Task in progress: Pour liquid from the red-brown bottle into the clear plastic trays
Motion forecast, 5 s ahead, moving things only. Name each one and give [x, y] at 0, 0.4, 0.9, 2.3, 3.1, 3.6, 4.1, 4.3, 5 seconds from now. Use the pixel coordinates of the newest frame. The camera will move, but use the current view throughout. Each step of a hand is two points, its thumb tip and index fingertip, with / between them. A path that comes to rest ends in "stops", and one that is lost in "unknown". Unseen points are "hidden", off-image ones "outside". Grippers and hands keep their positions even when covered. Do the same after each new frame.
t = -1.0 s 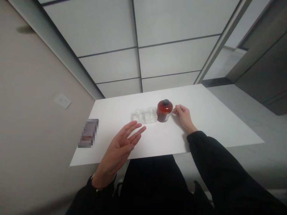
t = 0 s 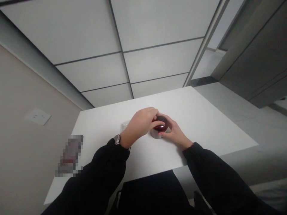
red-brown bottle: [160, 127] [162, 130] [164, 130] [162, 123] [139, 130] stops
left hand: [162, 122]/[159, 120] [161, 127]/[166, 123] [166, 125]/[163, 119] [130, 155]/[130, 146] [134, 135]/[128, 126] [134, 135]/[128, 125] [134, 135]/[128, 123] [134, 134]/[128, 125] [134, 135]/[128, 128]
right hand: [156, 134]/[157, 116] [157, 138]/[158, 119] [156, 138]/[158, 118] [159, 128]/[165, 111] [125, 129]/[125, 124] [125, 130]/[124, 124] [128, 130]/[122, 125] [128, 132]/[122, 129] [127, 128]/[124, 130]

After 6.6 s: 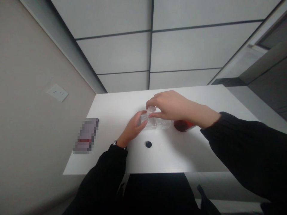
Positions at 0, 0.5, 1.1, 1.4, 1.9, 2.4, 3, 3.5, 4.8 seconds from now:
clear plastic pump head: [151, 110] [151, 111] [150, 112] [150, 113] [150, 113] [151, 112] [152, 111] [161, 102] [162, 105]
right hand: [149, 113]/[150, 109] [149, 113]/[150, 111] [150, 113]/[150, 112] [149, 116]/[149, 113] [149, 114]/[148, 112] [150, 114]/[149, 111] [152, 112]/[149, 110] [159, 105]/[158, 104] [160, 105]/[160, 104]

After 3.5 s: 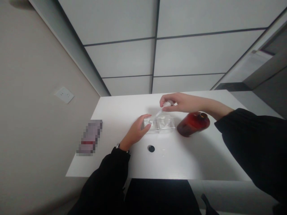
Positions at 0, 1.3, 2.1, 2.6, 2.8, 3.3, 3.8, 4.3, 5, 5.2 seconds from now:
clear plastic pump head: [166, 120] [166, 120] [166, 120] [166, 120] [166, 120] [166, 120] [168, 118] [169, 118] [168, 116] [166, 114]
left hand: [150, 124]/[151, 116] [150, 124]/[151, 117] [151, 124]/[150, 116] [146, 119]/[146, 110] [158, 121]/[160, 110] [170, 124]/[176, 113] [171, 120]/[169, 117] [169, 121]/[176, 104] [171, 117]/[167, 115] [172, 112]/[163, 114]
right hand: [163, 110]/[162, 108] [164, 109]/[163, 108] [163, 110]/[162, 108] [249, 100]/[233, 104] [191, 138]/[195, 125] [164, 133]/[180, 113] [159, 129]/[170, 113] stops

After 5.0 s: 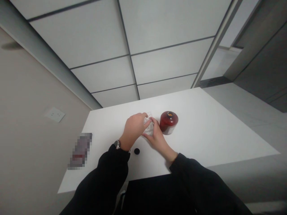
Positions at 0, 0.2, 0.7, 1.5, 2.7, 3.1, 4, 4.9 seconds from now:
clear plastic pump head: [147, 119] [144, 118] [142, 116] [143, 115] [145, 116] [145, 117] [139, 114] [128, 117]
left hand: [150, 120]/[147, 119] [148, 116]/[143, 118] [146, 115]/[142, 116] [145, 117]/[141, 115] [146, 118]/[150, 115] [147, 118]/[150, 115] [142, 117]/[144, 112] [127, 114]/[126, 112]

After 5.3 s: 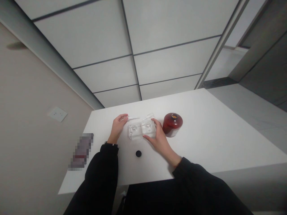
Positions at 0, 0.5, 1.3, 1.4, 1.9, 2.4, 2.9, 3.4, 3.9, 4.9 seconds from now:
left hand: [128, 118]/[128, 116] [130, 119]/[130, 117] [130, 120]/[130, 114] [129, 119]/[129, 113] [124, 115]/[126, 112] [118, 111]/[127, 109] [117, 117]/[123, 114] [119, 118]/[123, 116] [122, 117]/[124, 116] [105, 116]/[112, 128]
right hand: [144, 135]/[151, 119] [144, 135]/[152, 120] [144, 135]/[152, 119] [144, 135]/[152, 119] [144, 135]/[152, 120] [144, 135]/[152, 120] [144, 135]/[152, 120] [144, 135]/[152, 119] [145, 135]/[152, 119] [165, 131]/[183, 113]

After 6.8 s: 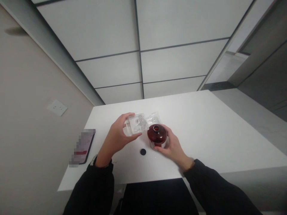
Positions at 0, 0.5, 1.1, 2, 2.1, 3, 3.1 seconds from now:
left hand: [140, 133]/[134, 115] [140, 131]/[139, 115] [137, 130]/[141, 116] [138, 129]/[147, 118] [137, 129]/[148, 118] [140, 129]/[150, 120] [140, 129]/[150, 120]

